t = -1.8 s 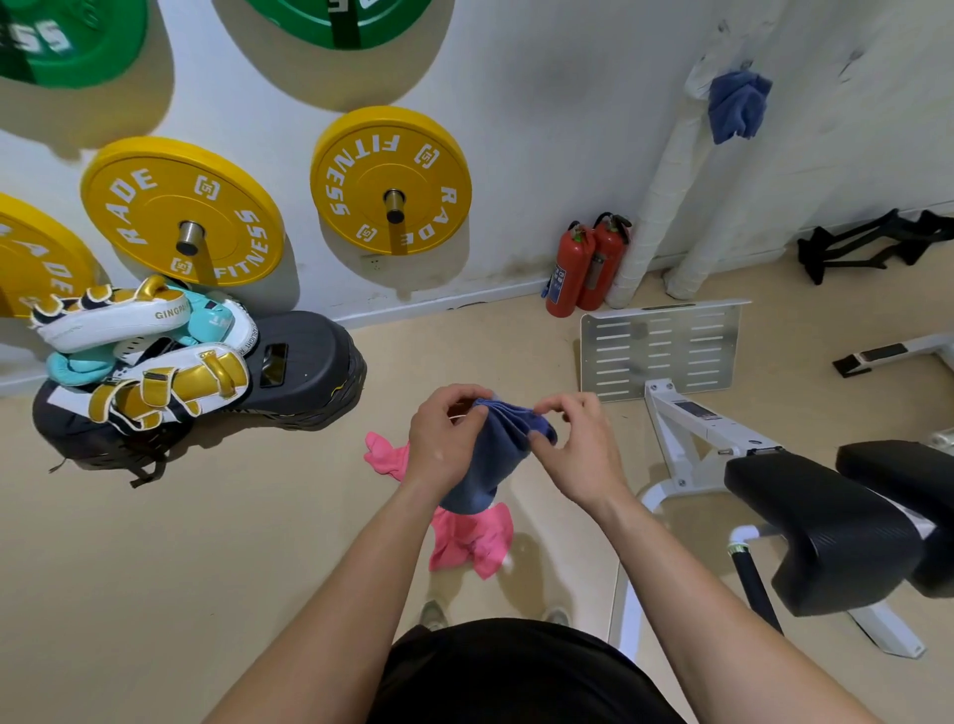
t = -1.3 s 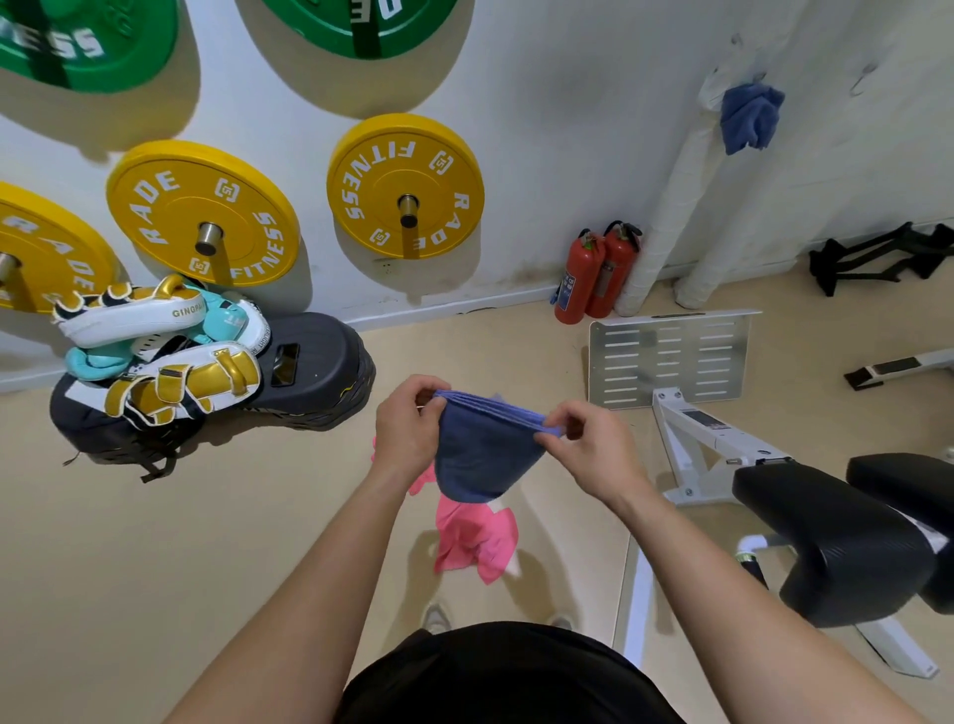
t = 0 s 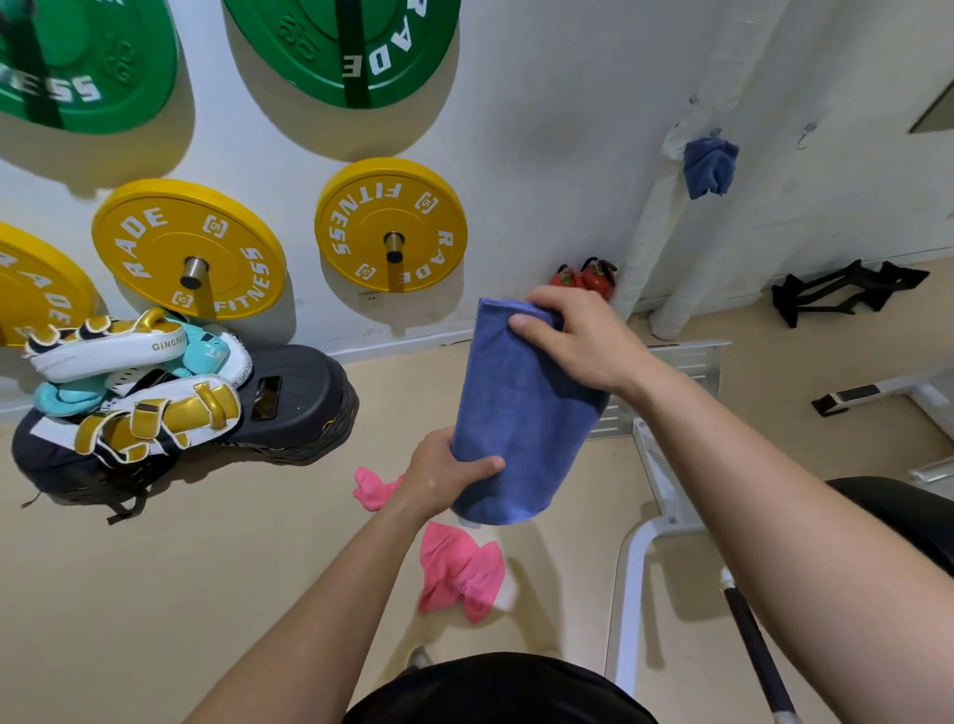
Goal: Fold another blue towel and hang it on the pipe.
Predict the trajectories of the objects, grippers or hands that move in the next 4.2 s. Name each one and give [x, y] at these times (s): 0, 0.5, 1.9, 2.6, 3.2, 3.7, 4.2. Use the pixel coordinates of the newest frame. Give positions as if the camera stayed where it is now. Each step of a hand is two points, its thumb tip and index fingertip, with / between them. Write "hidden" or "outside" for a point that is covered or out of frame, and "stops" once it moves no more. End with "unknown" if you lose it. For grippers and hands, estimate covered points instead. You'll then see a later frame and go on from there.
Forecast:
blue towel: [522, 413] [518, 412] [516, 461] [514, 473] [508, 481] [513, 470] [495, 467]
left hand: [502, 461]/[488, 452] [430, 427]/[431, 426] [432, 420]/[427, 422] [514, 440]/[512, 427] [498, 450]/[502, 429] [493, 427]/[490, 419] [491, 410]/[478, 409]
right hand: [515, 316]/[534, 336] [617, 342]/[626, 368] [603, 411]/[605, 435] [526, 449]/[521, 454] [513, 451]/[509, 454] [520, 431]/[528, 453] [524, 474]/[511, 453]

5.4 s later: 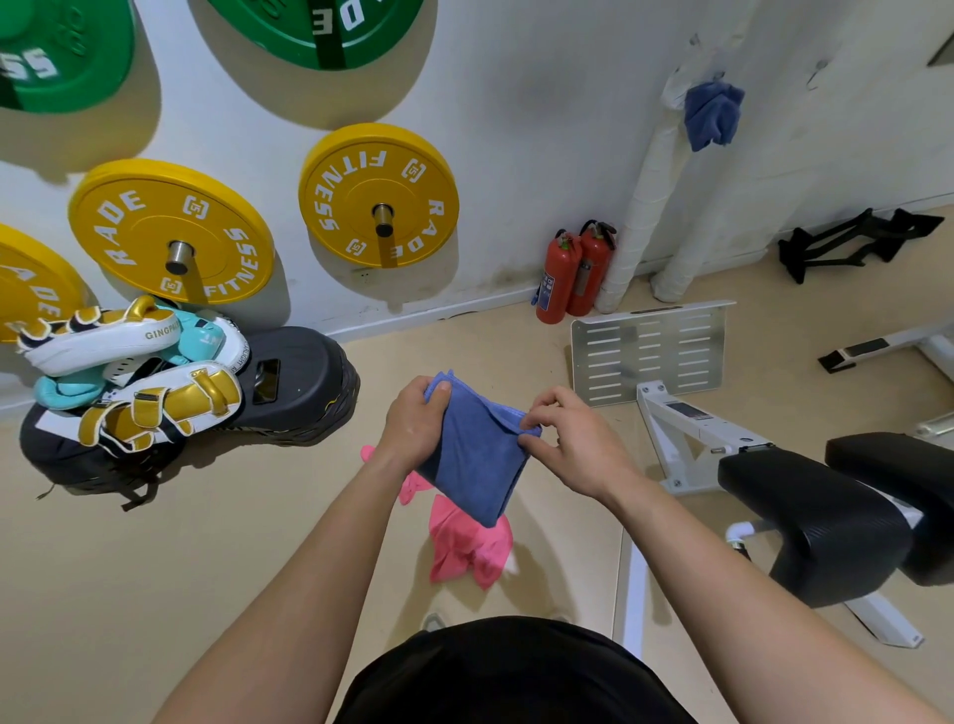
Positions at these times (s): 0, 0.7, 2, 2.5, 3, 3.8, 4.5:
blue towel: [477, 448] [479, 451] [479, 462] [468, 391] [578, 294] [751, 124] [828, 82]
left hand: [441, 381]/[444, 402] [446, 383]/[452, 397] [473, 419]/[483, 397] [423, 353]/[420, 363] [564, 278]/[555, 295] [739, 91]/[716, 112] [811, 63]/[805, 66]
right hand: [522, 437]/[522, 435] [543, 431]/[530, 430] [510, 483]/[502, 447] [478, 372]/[496, 361] [611, 259]/[606, 265] [777, 118]/[779, 123] [844, 74]/[851, 77]

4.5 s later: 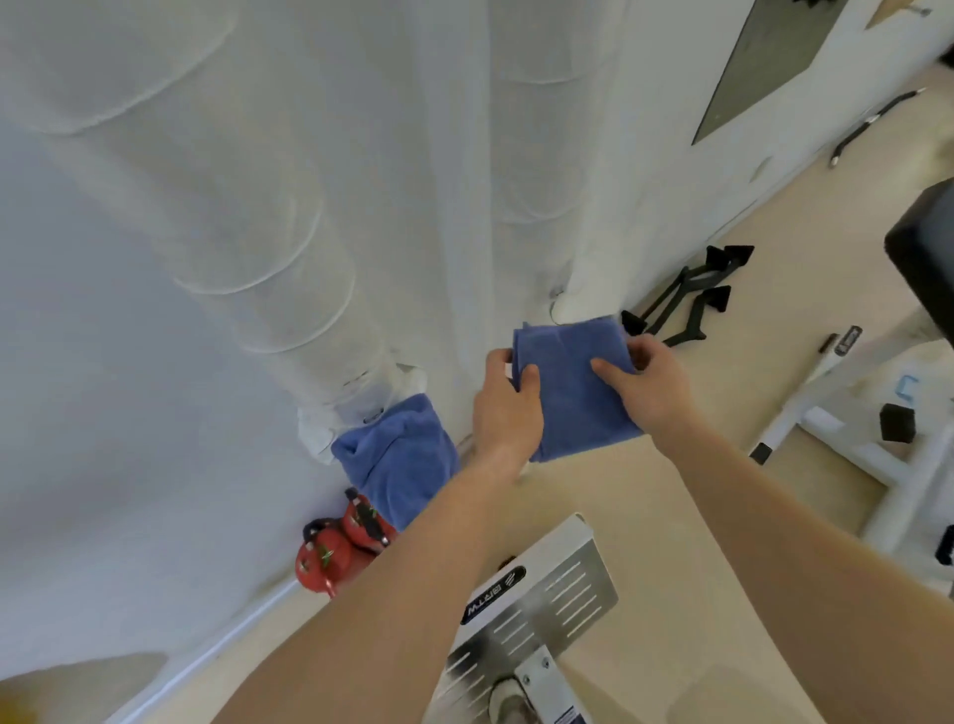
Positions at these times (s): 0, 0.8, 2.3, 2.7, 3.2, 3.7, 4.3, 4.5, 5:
blue towel: [575, 387] [566, 325] [580, 326] [581, 323] [571, 320] [571, 326] [573, 327] [564, 335] [547, 383]
left hand: [528, 363]/[523, 358] [528, 339]/[531, 342] [560, 331]/[555, 300] [561, 340]/[546, 310] [552, 348]/[543, 317] [542, 343]/[541, 312] [550, 326]/[538, 299] [520, 327]/[498, 300] [285, 664]/[285, 648]
right hand: [596, 360]/[610, 360] [577, 303]/[589, 281] [581, 299]/[571, 296] [572, 342]/[564, 299] [562, 346]/[566, 305] [574, 337]/[569, 305] [583, 314]/[576, 286] [576, 315]/[567, 288] [381, 590]/[386, 543]

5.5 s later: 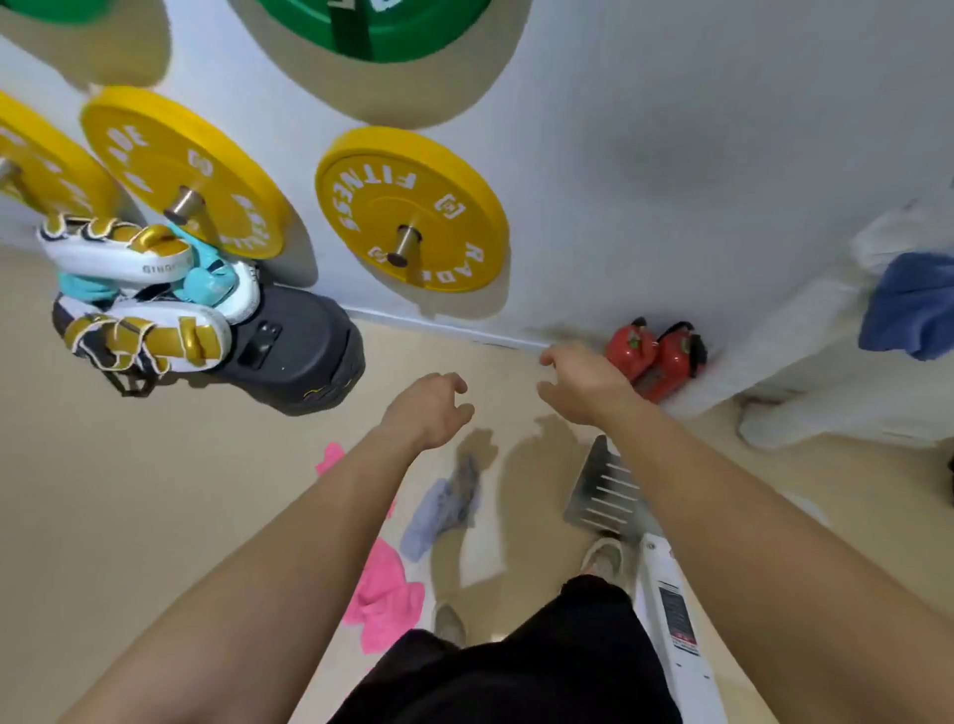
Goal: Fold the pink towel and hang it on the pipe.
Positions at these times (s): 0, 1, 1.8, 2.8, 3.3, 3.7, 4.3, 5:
pink towel: [331, 460] [331, 460] [337, 498] [191, 587] [207, 624] [217, 606] [197, 670] [182, 661]
left hand: [469, 406]/[461, 388] [298, 528]/[297, 521] [327, 516]/[327, 511] [115, 579]/[134, 580] [93, 614]/[98, 613] [41, 631]/[35, 637] [168, 627]/[170, 623] [145, 647]/[158, 619]
right hand: [540, 383]/[542, 359] [335, 498]/[342, 495] [353, 514]/[359, 507] [177, 561]/[188, 587] [271, 575]/[283, 610] [327, 571]/[332, 573] [177, 651]/[184, 635] [189, 644]/[199, 613]

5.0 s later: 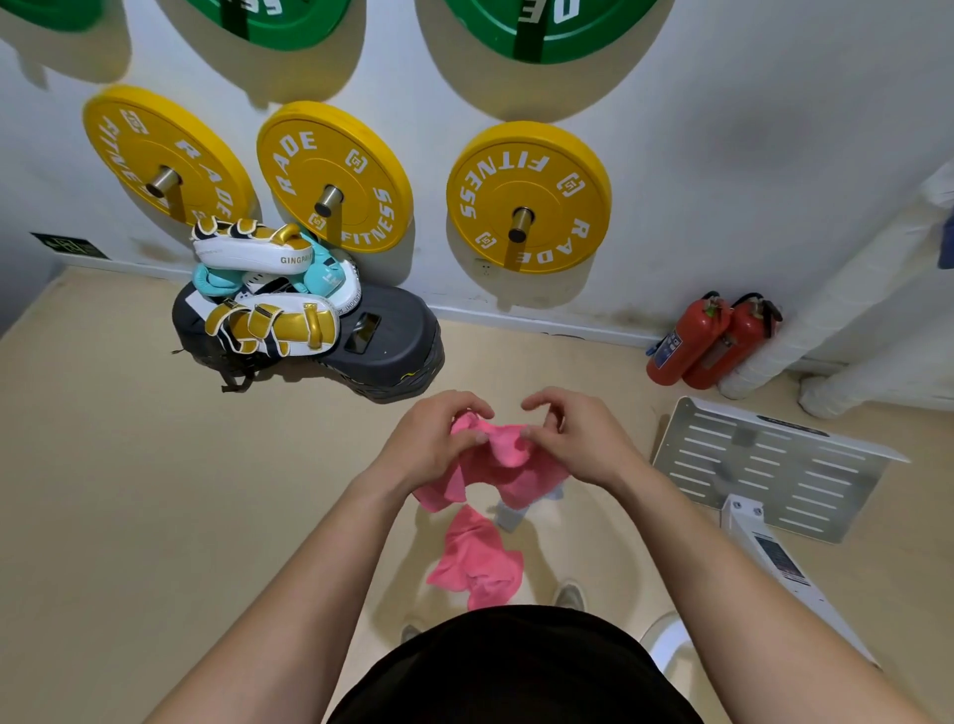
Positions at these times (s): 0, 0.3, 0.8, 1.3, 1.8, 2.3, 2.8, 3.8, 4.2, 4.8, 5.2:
pink towel: [495, 461] [506, 477] [502, 445] [487, 475] [511, 481] [489, 479] [473, 486] [456, 452] [451, 463] [473, 434] [480, 427]
left hand: [483, 437]/[490, 417] [497, 448]/[498, 408] [443, 429]/[441, 426] [493, 431]/[488, 428] [491, 432]/[503, 428] [478, 433]/[490, 432] [455, 432]/[469, 437] [348, 392]/[360, 389] [341, 382]/[352, 381] [349, 387]/[358, 384] [358, 407]/[372, 413]
right hand: [521, 430]/[520, 412] [499, 438]/[495, 435] [535, 411]/[534, 416] [520, 447]/[504, 425] [499, 439]/[501, 438] [495, 430]/[499, 448] [494, 453]/[499, 448] [564, 464]/[555, 448] [556, 463]/[526, 476] [539, 409]/[546, 397] [583, 377]/[578, 395]

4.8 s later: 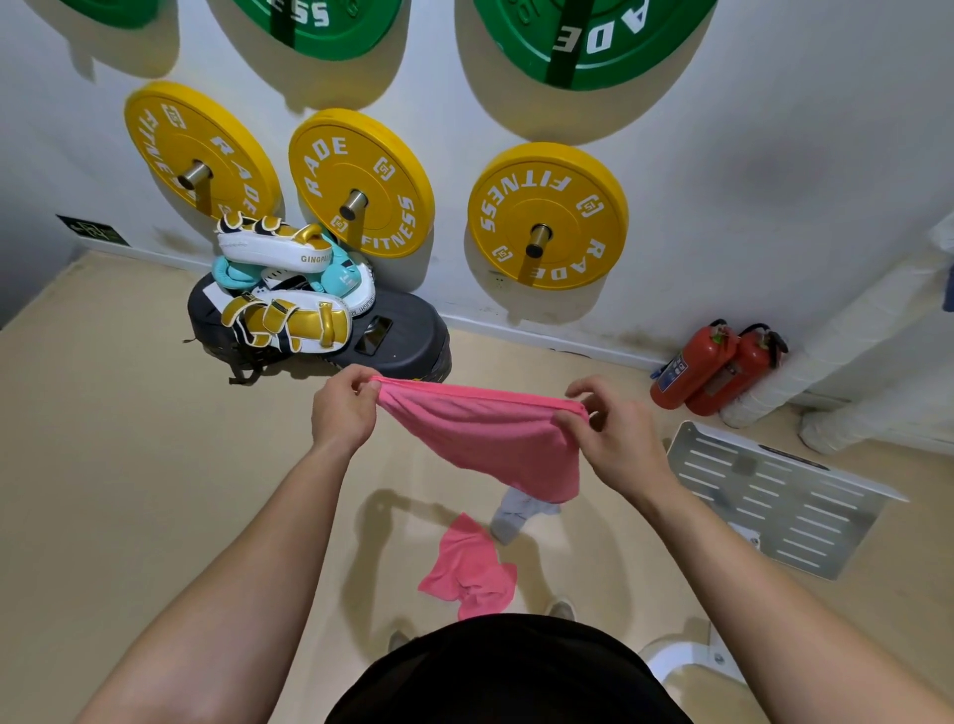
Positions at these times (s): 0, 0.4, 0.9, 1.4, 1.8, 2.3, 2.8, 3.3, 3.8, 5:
pink towel: [489, 434] [496, 427] [506, 463] [500, 465] [493, 460] [486, 464] [473, 461] [510, 413] [499, 414] [499, 470]
left hand: [371, 380]/[380, 379] [380, 400]/[393, 407] [465, 423]/[470, 421] [500, 452]/[502, 447] [490, 456]/[504, 444] [435, 462]/[427, 449] [471, 429]/[467, 388] [490, 479]/[482, 461] [391, 407]/[401, 409] [475, 468]/[490, 453]
right hand: [557, 412]/[565, 402] [600, 386]/[594, 402] [542, 420]/[546, 438] [508, 448]/[499, 445] [507, 446]/[500, 440] [525, 443]/[521, 445] [482, 456]/[486, 434] [497, 335]/[502, 344] [603, 374]/[599, 386] [507, 463]/[509, 464]

